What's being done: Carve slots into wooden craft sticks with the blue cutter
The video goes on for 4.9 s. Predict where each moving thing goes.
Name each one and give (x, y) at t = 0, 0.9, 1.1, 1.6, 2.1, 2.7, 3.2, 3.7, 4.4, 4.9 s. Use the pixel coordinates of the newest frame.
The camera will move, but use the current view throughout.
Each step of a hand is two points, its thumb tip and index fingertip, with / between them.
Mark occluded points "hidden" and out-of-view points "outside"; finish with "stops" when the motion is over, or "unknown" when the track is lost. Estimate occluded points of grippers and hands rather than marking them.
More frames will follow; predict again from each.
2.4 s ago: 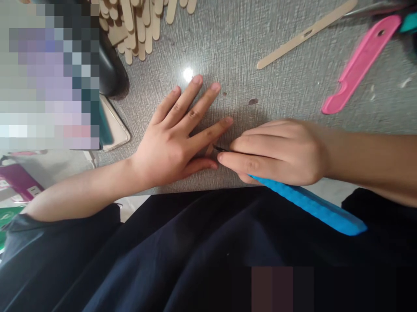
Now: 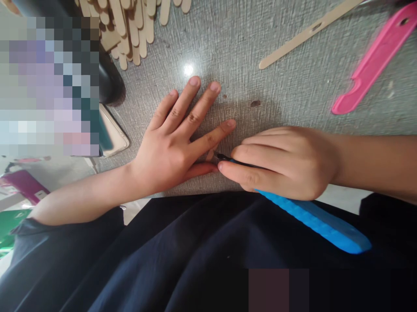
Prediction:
blue utility cutter: (287, 202) (311, 198) (318, 165) (323, 164) (325, 166) (323, 168) (321, 178) (319, 185) (326, 158) (327, 164)
wooden craft stick: (211, 154) (215, 145) (214, 144) (213, 146) (213, 145) (213, 146) (214, 145) stops
left hand: (216, 166)/(235, 122) (217, 167)/(225, 120) (218, 170)/(226, 121) (219, 170)/(230, 120) (216, 167)/(230, 120) (214, 168)/(232, 120) (217, 165)/(232, 120) (215, 163)/(232, 122) (218, 169)/(229, 120) (215, 168)/(234, 119)
right hand: (236, 173)/(217, 167) (243, 165)/(220, 166) (242, 150)/(221, 147) (237, 148)/(214, 142) (238, 149)/(216, 148) (237, 150)/(216, 148) (239, 154)/(219, 152) (238, 153)/(223, 158) (248, 144)/(227, 142) (242, 147)/(225, 144)

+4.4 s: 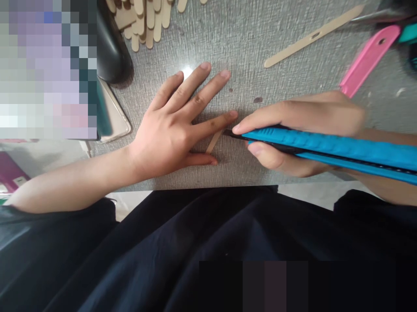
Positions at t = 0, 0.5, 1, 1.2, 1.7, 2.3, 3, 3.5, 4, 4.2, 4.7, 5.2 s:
blue utility cutter: (323, 148) (322, 155) (331, 156) (331, 158) (320, 161) (329, 162) (369, 161) (399, 153) (306, 189) (284, 197) (276, 188) (278, 188)
left hand: (218, 163)/(231, 115) (214, 162)/(237, 114) (203, 153)/(237, 114) (206, 155)/(234, 116) (204, 152)/(233, 118) (208, 158)/(232, 120) (212, 162)/(227, 118) (206, 144)/(203, 143) (195, 131)/(199, 136) (196, 131)/(200, 133) (195, 131)/(201, 136) (195, 133)/(199, 138)
right hand: (250, 137)/(231, 133) (243, 140)/(228, 136) (238, 144)/(222, 134) (237, 145)/(222, 137) (235, 146)/(224, 144) (237, 149)/(220, 146) (256, 143)/(239, 140) (272, 128)/(257, 116) unknown

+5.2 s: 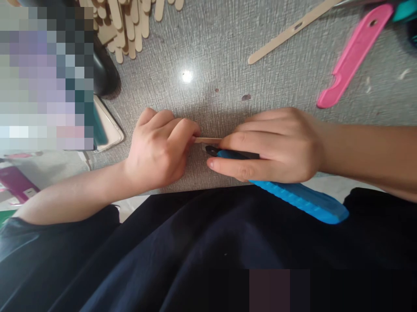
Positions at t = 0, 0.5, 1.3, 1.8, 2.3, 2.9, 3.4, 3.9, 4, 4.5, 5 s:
blue utility cutter: (272, 186) (265, 191) (273, 189) (279, 190) (275, 190) (268, 189) (267, 189) (267, 189) (267, 189) (274, 194) (282, 192)
left hand: (185, 136)/(192, 140) (188, 135)/(187, 145) (187, 134)/(183, 148) (187, 135)/(184, 148) (189, 135)/(182, 148) stops
right hand: (224, 160)/(202, 162) (216, 189)/(201, 166) (225, 171)/(213, 167) (228, 169)/(219, 167) (233, 175)/(210, 169) (223, 170)/(205, 167) (222, 173)/(205, 166) (222, 176)/(204, 163) (223, 176)/(204, 164) (221, 172)/(208, 166) (232, 171)/(219, 168)

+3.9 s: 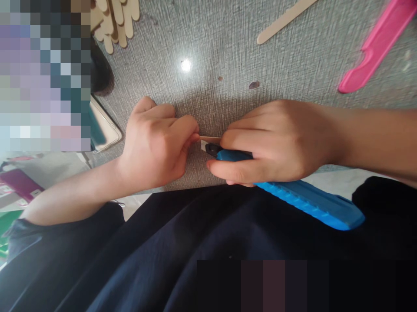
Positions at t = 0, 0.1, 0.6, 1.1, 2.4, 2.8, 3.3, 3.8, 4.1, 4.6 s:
blue utility cutter: (277, 187) (277, 187) (285, 193) (295, 192) (282, 190) (289, 191) (296, 192) (299, 192) (312, 200) (289, 192)
right hand: (226, 174)/(207, 160) (227, 174)/(207, 161) (225, 170)/(212, 163) (238, 169)/(223, 165) (224, 169)/(210, 163) (229, 170)/(216, 163) (234, 170)/(222, 163) (234, 174)/(220, 162) (250, 186)/(217, 173) (234, 175)/(213, 162)

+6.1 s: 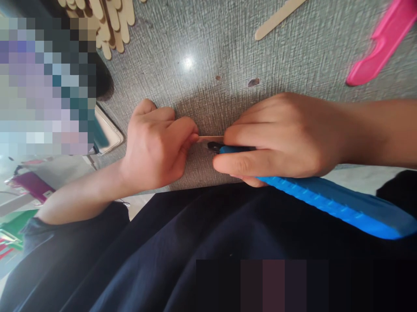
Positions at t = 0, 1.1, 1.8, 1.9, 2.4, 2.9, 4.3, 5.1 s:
blue utility cutter: (298, 188) (355, 130) (295, 162) (295, 165) (298, 172) (278, 187) (293, 184) (296, 184)
wooden craft stick: (203, 139) (202, 115) (188, 136) (187, 137) (206, 129) (204, 131) (205, 133) (207, 134)
left hand: (188, 133)/(184, 144) (191, 123)/(191, 130) (205, 140)/(192, 141) (207, 142)/(192, 141) (186, 124)/(190, 128) (188, 127)/(192, 132) (186, 129)/(188, 139) (187, 130)/(187, 137)
right hand: (230, 167)/(224, 164) (232, 113)/(232, 72) (210, 137)/(205, 131) (214, 137)/(207, 135) (247, 179)/(218, 120) (226, 170)/(203, 160) (213, 155)/(231, 167) (219, 151)/(225, 165)

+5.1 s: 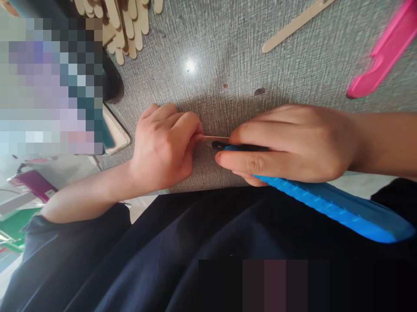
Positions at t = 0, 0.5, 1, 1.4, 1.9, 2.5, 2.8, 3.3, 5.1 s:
blue utility cutter: (301, 191) (280, 194) (277, 192) (283, 192) (288, 191) (289, 190) (294, 193) (300, 193) (310, 198)
right hand: (226, 156)/(230, 169) (234, 165)/(205, 165) (227, 161)/(202, 163) (224, 162)/(209, 162) (226, 159)/(217, 163) (227, 160)/(216, 163) (228, 163)/(219, 166) (234, 163)/(222, 165) (248, 169)/(224, 170)

